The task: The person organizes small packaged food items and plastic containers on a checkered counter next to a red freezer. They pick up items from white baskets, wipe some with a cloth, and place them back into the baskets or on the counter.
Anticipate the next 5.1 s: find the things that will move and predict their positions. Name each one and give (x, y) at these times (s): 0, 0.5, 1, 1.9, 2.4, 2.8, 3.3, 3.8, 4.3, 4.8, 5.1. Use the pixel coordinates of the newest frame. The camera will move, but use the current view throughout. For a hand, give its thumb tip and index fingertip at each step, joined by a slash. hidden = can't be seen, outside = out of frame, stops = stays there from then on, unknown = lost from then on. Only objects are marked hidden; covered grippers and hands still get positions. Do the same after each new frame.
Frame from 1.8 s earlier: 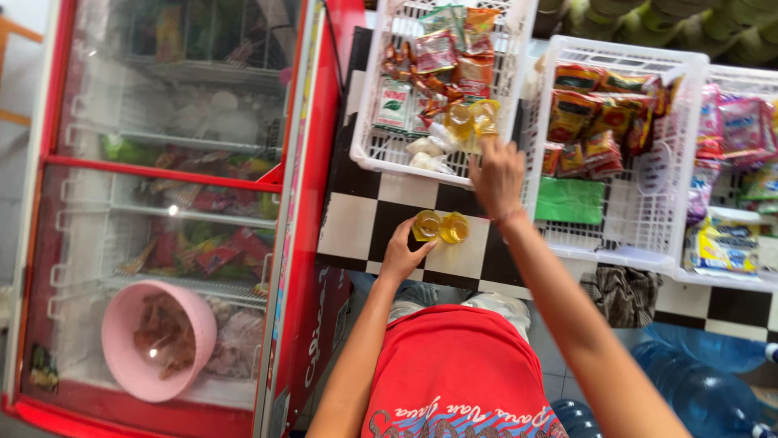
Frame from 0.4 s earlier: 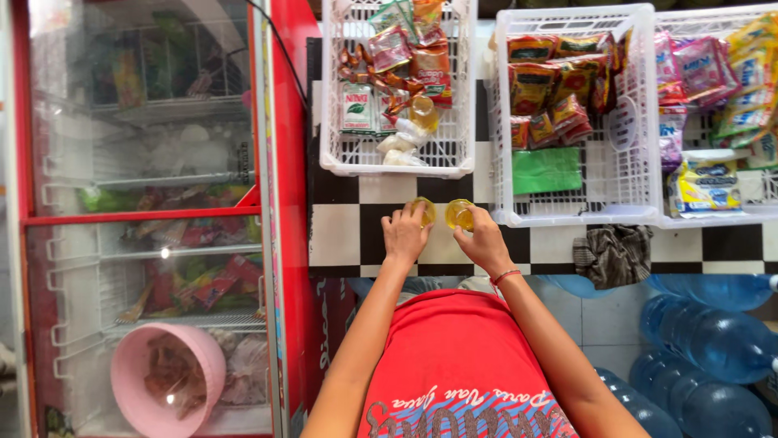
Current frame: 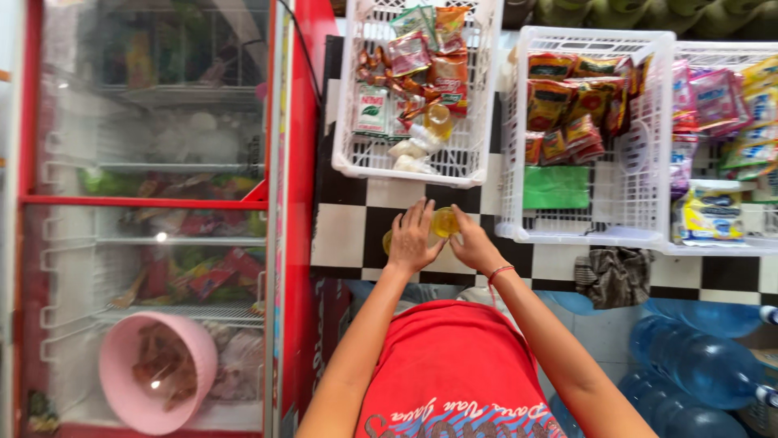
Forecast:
yellow jelly cup: (445, 223) (446, 221) (443, 222) (437, 214) (426, 216) stops
yellow jelly cup: (438, 118) (438, 118) (438, 124) (461, 229) (450, 228) stops
small white bottle with red cap: (423, 136) (423, 136) (423, 136) (423, 136) (423, 136) (443, 170) (471, 215) (466, 243) stops
left hand: (445, 241)/(432, 201) (440, 235)/(442, 210) (440, 231)/(440, 208) (443, 232)/(435, 208) (431, 229)/(418, 208) (427, 229)/(411, 208) (445, 241)/(443, 230) (463, 258)/(463, 241) (433, 278)/(430, 267) (419, 267)/(419, 259) (407, 260)/(412, 256)
right hand: (452, 237)/(456, 205) (445, 148)/(442, 112) (447, 134)/(436, 121) (462, 240)/(466, 217) (452, 164)/(450, 157) (427, 149)/(424, 133) (464, 217)/(481, 200) (462, 247)/(468, 230) (467, 267)/(479, 257) (398, 176)/(407, 147) (412, 156)/(416, 152)

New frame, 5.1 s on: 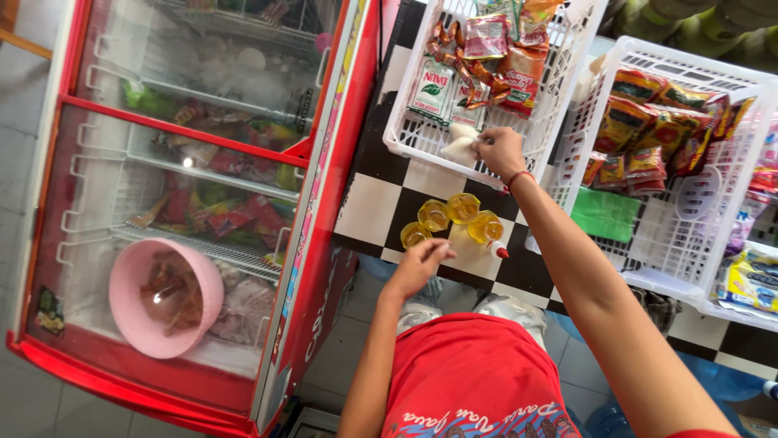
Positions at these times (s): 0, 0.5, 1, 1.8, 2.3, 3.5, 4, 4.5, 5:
small white bottle with red cap: (498, 249) (498, 249) (498, 249) (498, 249) (498, 249) (498, 249) (498, 249) (533, 250) (524, 239)
small bags of white powder: (462, 142) (403, 194) (382, 197) (408, 190) stops
white and green Daun packet: (467, 103) (467, 103) (467, 103) (464, 119) (496, 285) (476, 257) (488, 243) (490, 229) (485, 227)
left hand: (444, 249)/(449, 245) (397, 197)/(397, 169) (385, 180)/(366, 183) (418, 226)/(406, 210) (480, 283)/(480, 271) (469, 298)/(452, 280) (492, 257)/(489, 252) (494, 236)/(483, 248) (495, 237)/(487, 250)
right hand: (474, 142)/(477, 139) (424, 206)/(421, 203) (445, 154)/(450, 168) (477, 126)/(479, 129) (500, 317)/(504, 314) (474, 268)/(464, 263) (501, 263)/(499, 272) (534, 247)/(542, 252) (519, 245)/(532, 234)

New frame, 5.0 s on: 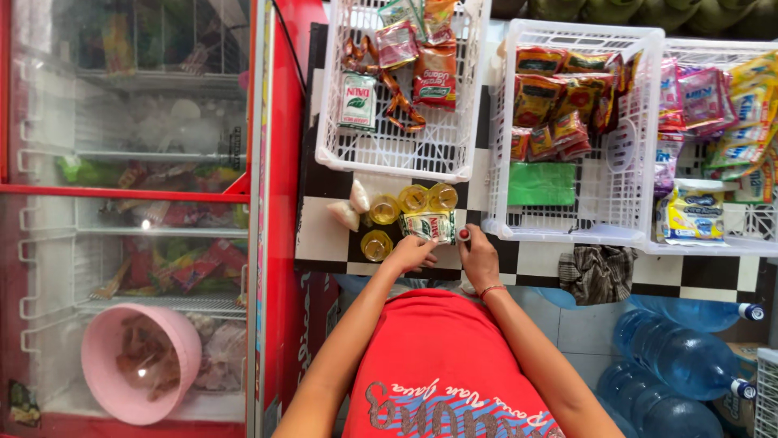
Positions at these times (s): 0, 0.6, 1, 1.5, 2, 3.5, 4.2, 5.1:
strip of orange-brown sachets: (389, 88) (389, 88) (389, 88) (393, 111) (390, 104) (459, 230) (519, 282) (484, 306)
left hand: (437, 239)/(434, 253) (409, 231)/(419, 237) (387, 244)/(395, 241) (400, 226)/(407, 216) (399, 236)/(403, 227) (490, 252)/(503, 238) (560, 340)/(554, 292) (448, 294)/(459, 268)
right hand: (459, 242)/(468, 228) (410, 156)/(412, 147) (412, 145)/(412, 140) (408, 165)/(390, 156) (401, 158)/(396, 157) (483, 317)/(482, 269) (554, 326)/(541, 310) (571, 332)/(564, 318)

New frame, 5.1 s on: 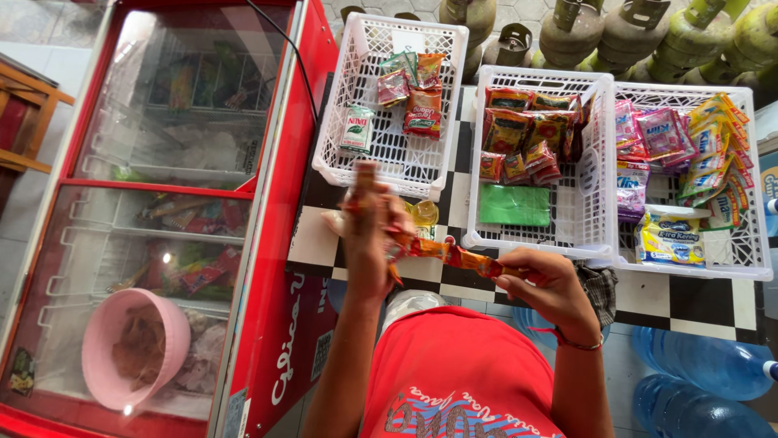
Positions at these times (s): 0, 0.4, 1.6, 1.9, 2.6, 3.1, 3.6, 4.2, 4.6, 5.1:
strip of orange-brown sachets: (419, 246) (454, 253) (407, 244) (411, 234) stops
red-orange Terasi Udang packets: (423, 112) (423, 112) (423, 112) (423, 112) (421, 106) (423, 114) (399, 147) (421, 252) (388, 221) (383, 201)
left hand: (374, 205)/(390, 194) (442, 234)/(468, 234) (405, 235)/(403, 242) (414, 233)/(419, 236) (403, 152)/(399, 157) (402, 154)/(399, 156) (403, 156)/(396, 161) (406, 254)/(412, 257) (375, 231)/(376, 227) (383, 230)/(380, 225)
right hand: (500, 281)/(495, 269) (471, 260)/(466, 248) (438, 263)/(433, 236) (443, 225)/(442, 208) (411, 140)/(415, 113) (420, 140)/(415, 121) (418, 144)/(414, 143) (452, 253)/(445, 245) (449, 241)/(445, 228) (466, 233)/(461, 223)

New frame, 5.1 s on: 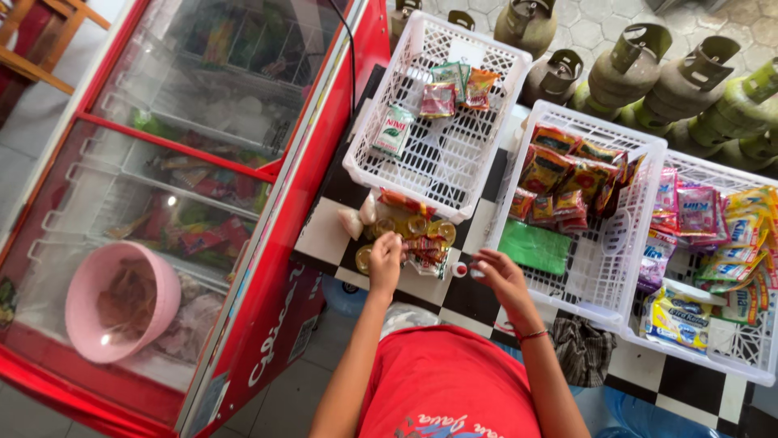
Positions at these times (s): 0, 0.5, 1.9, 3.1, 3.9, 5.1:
white and green Daun packet: (393, 130) (393, 130) (433, 142) (352, 233) (365, 209) (366, 196)
left hand: (398, 237)/(395, 230) (424, 171)/(420, 167) (406, 157)/(401, 138) (353, 235)/(349, 235) (369, 217)/(361, 221) (407, 164)/(406, 159)
right hand: (483, 265)/(479, 251) (452, 212)/(449, 214) (443, 155)/(449, 158) (436, 294)/(430, 280) (423, 266)/(419, 260) (439, 186)/(441, 183)

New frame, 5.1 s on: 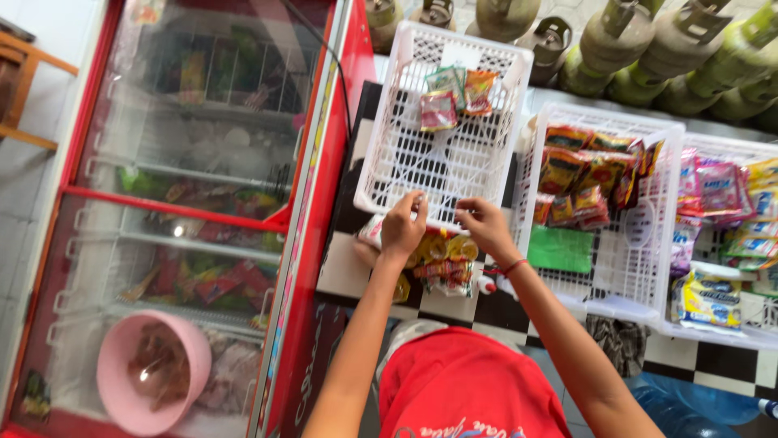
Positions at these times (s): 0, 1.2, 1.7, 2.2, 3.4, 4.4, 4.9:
pink-red sachets: (438, 111) (449, 135) (477, 240) (486, 296) (482, 316) (469, 300) (471, 297)
left hand: (423, 202)/(421, 195) (428, 169)/(422, 165) (428, 177)/(433, 173) (460, 275)/(472, 281) (484, 314)/(475, 266) (461, 314)/(453, 295) (466, 315)/(466, 303)
right hand: (458, 213)/(458, 207) (461, 148)/(466, 152) (491, 255)/(501, 260) (508, 298)/(508, 276) (497, 322)/(501, 311) (499, 287)/(491, 280) (494, 299)/(497, 283)

